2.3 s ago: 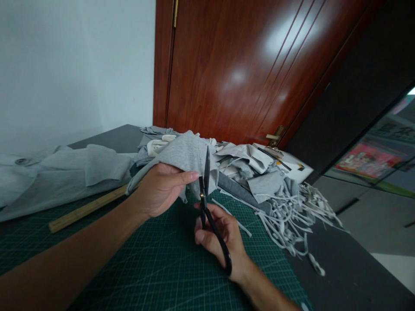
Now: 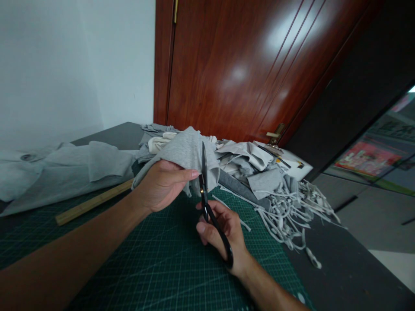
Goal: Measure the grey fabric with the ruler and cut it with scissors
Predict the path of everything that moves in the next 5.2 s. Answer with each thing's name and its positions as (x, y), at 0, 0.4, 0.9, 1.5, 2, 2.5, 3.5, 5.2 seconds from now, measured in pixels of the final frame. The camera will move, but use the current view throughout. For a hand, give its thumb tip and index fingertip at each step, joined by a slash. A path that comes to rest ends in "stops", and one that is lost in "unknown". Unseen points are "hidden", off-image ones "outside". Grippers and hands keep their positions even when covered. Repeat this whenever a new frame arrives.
black tailor scissors: (204, 200) (204, 199) (204, 199) (203, 198) (203, 198) (203, 198) (199, 201) (196, 204)
grey fabric piece: (184, 154) (184, 154) (183, 154) (183, 154) (183, 154) (182, 154) (177, 156) (170, 156)
left hand: (203, 172)/(202, 137) (204, 173)/(203, 137) (203, 172)/(202, 137) (203, 172)/(202, 139) (206, 174)/(208, 151) (206, 174)/(208, 156) (180, 143)/(183, 139) (189, 178)/(173, 174)
right hand: (190, 231)/(196, 211) (189, 228)/(196, 211) (189, 225)/(197, 212) (190, 221)/(196, 213) (189, 220)/(196, 212) (188, 221)/(195, 213) (181, 232)/(192, 215) (180, 243)/(189, 218)

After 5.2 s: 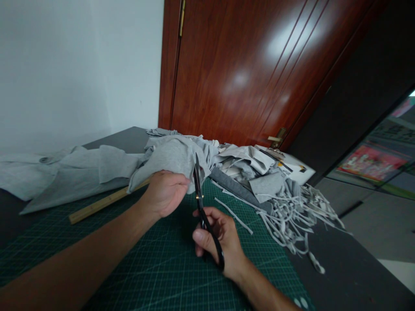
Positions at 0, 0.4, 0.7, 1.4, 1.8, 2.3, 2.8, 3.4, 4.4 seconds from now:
grey fabric piece: (176, 160) (178, 161) (181, 162) (184, 165) (185, 166) (185, 166) (186, 166) (184, 165) hidden
left hand: (194, 180)/(178, 176) (194, 187)/(190, 177) (193, 188)/(192, 172) unknown
right hand: (185, 240)/(193, 218) (188, 236)/(195, 214) (188, 238)/(196, 213) (193, 231)/(198, 213) (196, 224)/(198, 214) (191, 227)/(198, 214) (191, 227)/(198, 214) (188, 230)/(197, 216) (188, 243)/(195, 218)

